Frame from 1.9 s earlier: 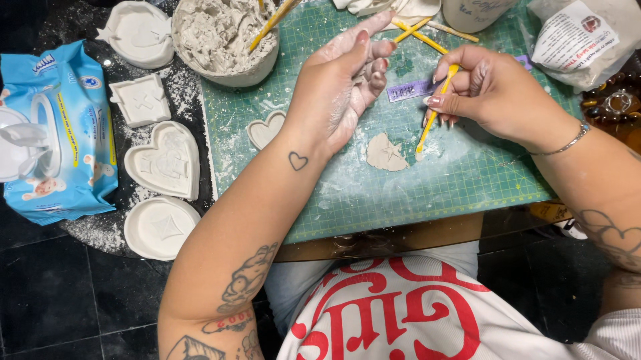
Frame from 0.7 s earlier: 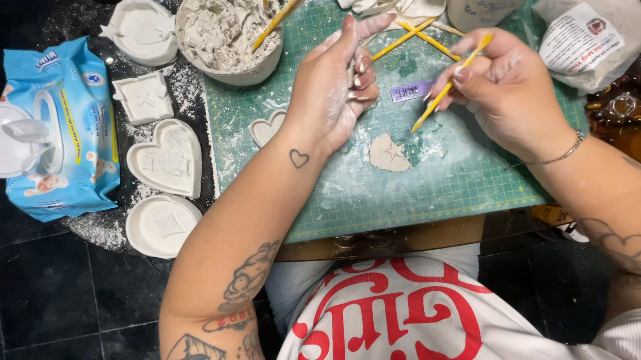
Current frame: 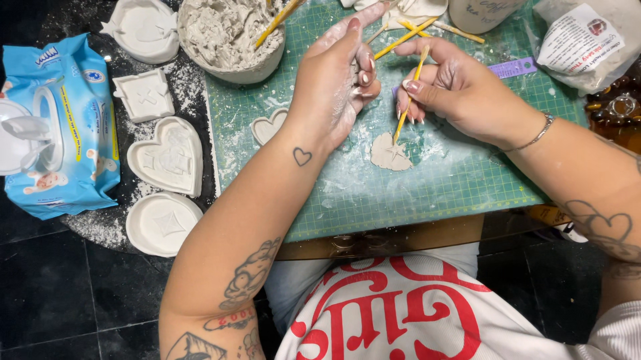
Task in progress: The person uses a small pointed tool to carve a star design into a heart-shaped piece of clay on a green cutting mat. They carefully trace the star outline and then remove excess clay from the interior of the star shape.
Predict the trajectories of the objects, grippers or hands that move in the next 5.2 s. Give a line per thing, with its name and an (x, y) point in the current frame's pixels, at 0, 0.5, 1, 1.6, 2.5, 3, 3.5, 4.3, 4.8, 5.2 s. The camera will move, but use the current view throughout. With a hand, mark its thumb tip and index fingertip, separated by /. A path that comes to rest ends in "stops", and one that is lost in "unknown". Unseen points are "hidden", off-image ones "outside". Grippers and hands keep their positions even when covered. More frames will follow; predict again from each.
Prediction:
yellow sculpting tool: (411, 96) (403, 96) (401, 97) (402, 98) (420, 70) (416, 79) (424, 112) (407, 119) (397, 125) (390, 125)
left hand: (360, 22)/(380, 4) (359, 23)/(382, 5) (361, 24)/(384, 5) (363, 24)/(384, 5) (361, 20)/(382, 5) (362, 19)/(385, 4) (364, 17)/(387, 4) (359, 16)/(383, 5) (359, 12)/outside (353, 8)/(364, 7)
right hand: (408, 88)/(395, 58) (400, 89)/(385, 48) (398, 90)/(386, 55) (398, 89)/(391, 65) (416, 59)/(420, 32) (411, 69)/(419, 53) (420, 115)/(432, 101) (401, 128)/(395, 94) (393, 133)/(384, 109) (387, 129)/(383, 110)

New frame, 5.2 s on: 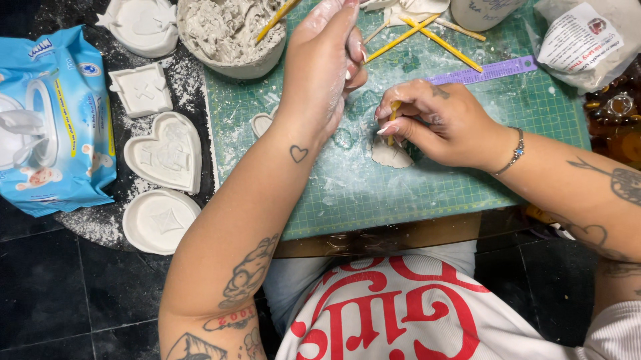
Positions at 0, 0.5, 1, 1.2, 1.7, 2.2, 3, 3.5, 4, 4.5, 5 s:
yellow sculpting tool: (393, 121) (393, 120) (418, 67) (418, 73) (417, 86) (411, 92) (415, 86) (465, 30) (427, 71) (413, 91) (392, 90)
bunch of grey clay scraps: hidden hidden hidden hidden hidden hidden hidden hidden (349, 32) (349, 43) (350, 45)
left hand: (357, 3)/(368, 2) (354, 4)/(359, 16) (353, 3)/outside (356, 6)/outside (360, 4)/outside (399, 122)/(369, 115) (400, 132)/(376, 122) (406, 57)/(394, 92) outside/(384, 0) outside/(369, 26) outside
right hand: (389, 125)/(385, 107) (386, 130)/(388, 111) (410, 59)/(427, 42) (408, 63)/(426, 50) (409, 81)/(423, 66) (397, 89)/(416, 82) (410, 75)/(426, 68) (478, 9)/outside (422, 62)/(438, 51) (405, 82)/(419, 72) (381, 81)/(384, 66)

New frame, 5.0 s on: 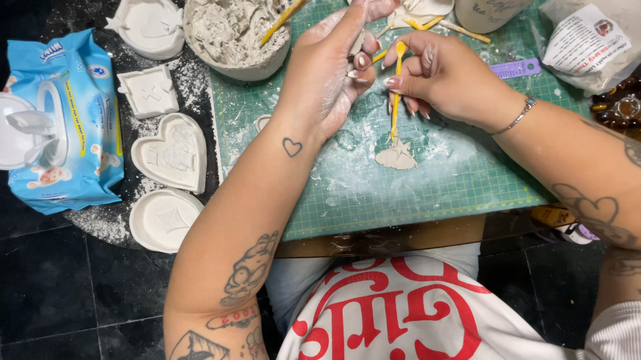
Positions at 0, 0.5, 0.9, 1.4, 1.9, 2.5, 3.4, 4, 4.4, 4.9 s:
yellow sculpting tool: (397, 92) (395, 96) (396, 91) (395, 96) (417, 76) (442, 42) (463, 28) (413, 87) (409, 99) (400, 88)
bunch of grey clay scraps: (356, 48) (352, 46) (350, 45) hidden hidden hidden (382, 84) (360, 67) stops
left hand: outside/(390, 3) outside/(386, 1) outside/(383, 7) (413, 130)/(356, 127) (385, 170)/(379, 145) (391, 59)/(399, 62) (398, 53)/(410, 62) (378, 41)/(386, 8) (374, 30)/(392, 5) (373, 31)/(395, 8)
right hand: (386, 83)/(389, 69) (383, 90)/(379, 75) (386, 83)/(382, 69) (386, 89)/(383, 73) (409, 65)/(409, 47) (442, 24)/(445, 21) (501, 6)/outside (409, 79)/(422, 69) (401, 91)/(414, 82) (391, 82)/(398, 68)

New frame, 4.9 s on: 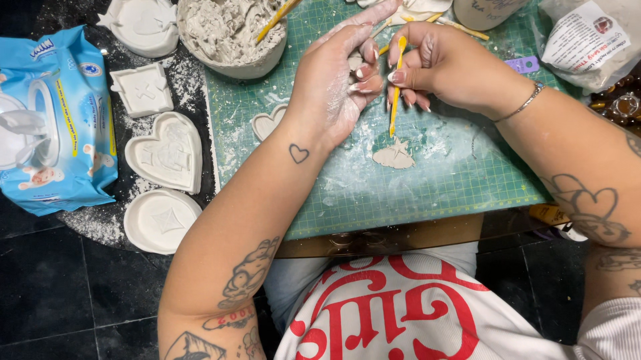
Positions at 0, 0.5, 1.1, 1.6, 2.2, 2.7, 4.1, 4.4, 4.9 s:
yellow sculpting tool: (398, 86) (395, 91) (425, 45) (458, 50) (468, 122) (444, 171) (429, 167) (428, 164) (472, 137)
left hand: (369, 27)/(392, 4) (377, 25)/(396, 1) (364, 23)/(385, 9) (407, 21)/(413, 86) (369, 5)/(366, 62) (372, 7)/(368, 64) stops
right hand: (389, 79)/(396, 65) (386, 84)/(390, 72) (427, 20)/(431, 40) (486, 27)/(518, 26) (472, 120)/(477, 118) (444, 178)/(448, 179) (443, 174)/(443, 172) (448, 173)/(445, 173) (474, 140)/(482, 133)

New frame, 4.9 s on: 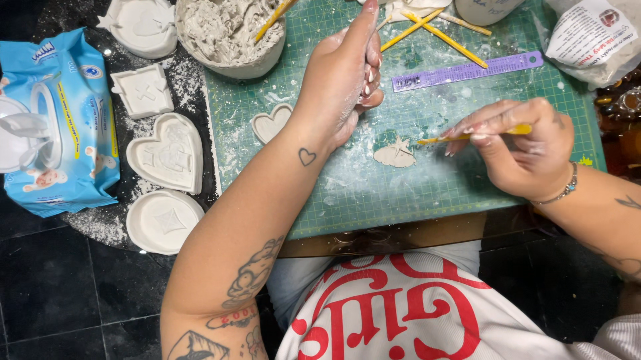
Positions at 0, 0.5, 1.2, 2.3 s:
yellow sculpting tool: (474, 135) (439, 148) (431, 128) (422, 132)
right hand: (476, 137)/(484, 130) (439, 152)/(444, 143) (437, 125)/(442, 116) (430, 121)/(438, 122)

